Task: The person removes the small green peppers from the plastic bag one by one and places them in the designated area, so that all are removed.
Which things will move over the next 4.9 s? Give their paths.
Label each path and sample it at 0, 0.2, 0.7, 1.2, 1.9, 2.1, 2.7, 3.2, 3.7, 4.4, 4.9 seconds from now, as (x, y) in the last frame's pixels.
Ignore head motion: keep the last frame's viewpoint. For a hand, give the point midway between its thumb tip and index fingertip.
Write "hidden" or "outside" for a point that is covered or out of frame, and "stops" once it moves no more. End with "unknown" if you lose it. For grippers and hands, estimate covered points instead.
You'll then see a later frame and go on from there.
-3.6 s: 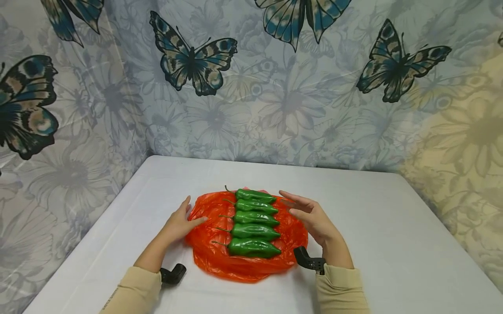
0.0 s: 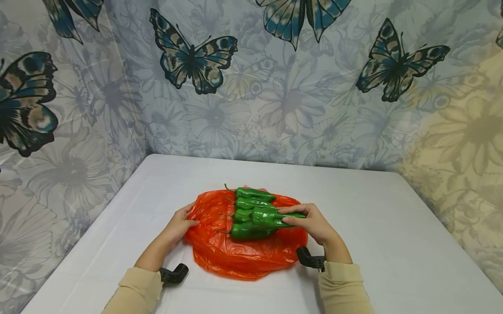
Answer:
green pepper: (276, 218) (285, 211) (305, 187) (324, 173) (330, 175) (330, 176) (324, 184) (325, 187) stops
right hand: (288, 218) (296, 211) (319, 187) (338, 173) (344, 175) (344, 176) (337, 184) (338, 187) (341, 190) (342, 190) (344, 174)

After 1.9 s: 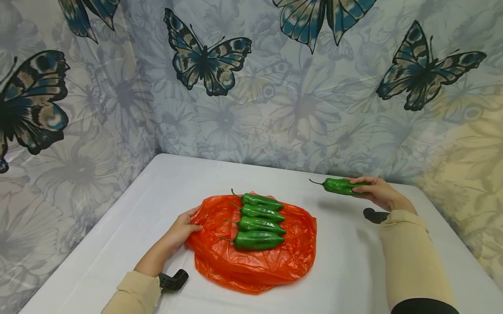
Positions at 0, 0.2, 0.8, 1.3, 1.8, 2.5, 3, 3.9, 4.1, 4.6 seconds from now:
green pepper: (344, 187) (344, 187) (337, 195) (338, 198) (341, 199) stops
right hand: (359, 187) (359, 187) (351, 195) (351, 199) (355, 202) (356, 201) (359, 185) (344, 189) (335, 191) (304, 209)

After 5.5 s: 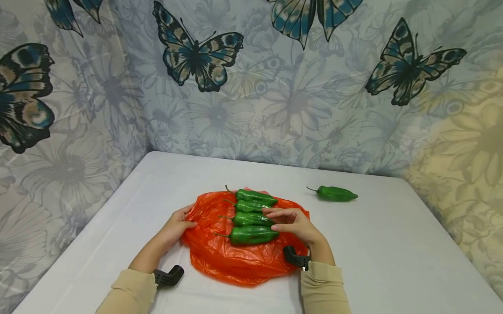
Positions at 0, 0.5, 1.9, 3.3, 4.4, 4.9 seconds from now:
green pepper: (253, 235) (253, 235) (248, 243) (266, 229) (318, 211) (333, 203)
right hand: (275, 224) (273, 231) (264, 244) (280, 227) (335, 211) (347, 203)

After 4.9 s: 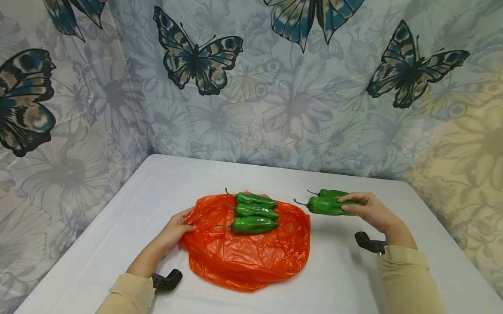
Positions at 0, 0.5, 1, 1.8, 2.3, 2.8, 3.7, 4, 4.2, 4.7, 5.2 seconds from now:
green pepper: (333, 206) (346, 204) (349, 210) (343, 214) stops
right hand: (348, 206) (362, 206) (366, 210) (361, 215) (360, 216) (358, 217) (356, 219) (357, 220) (357, 220) (357, 217) (356, 204)

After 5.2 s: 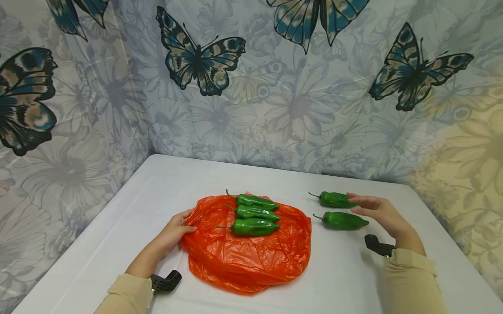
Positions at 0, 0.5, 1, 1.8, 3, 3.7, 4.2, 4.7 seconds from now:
right hand: (358, 207) (348, 201) (325, 202) (275, 212) (265, 229) stops

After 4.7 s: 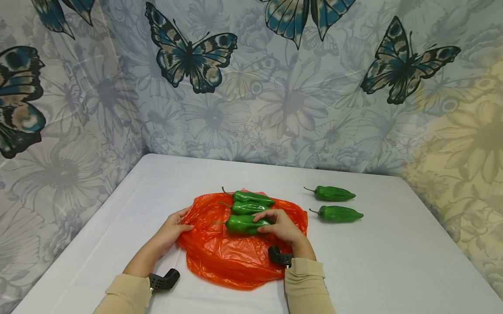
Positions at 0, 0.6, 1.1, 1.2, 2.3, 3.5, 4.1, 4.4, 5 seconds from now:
green pepper: (248, 224) (249, 220) (250, 219) (250, 219) (282, 206) (340, 225) (350, 233) (353, 235) (351, 239)
right hand: (262, 226) (263, 222) (262, 219) (263, 220) (297, 207) (356, 226) (366, 235) (368, 236) (364, 239)

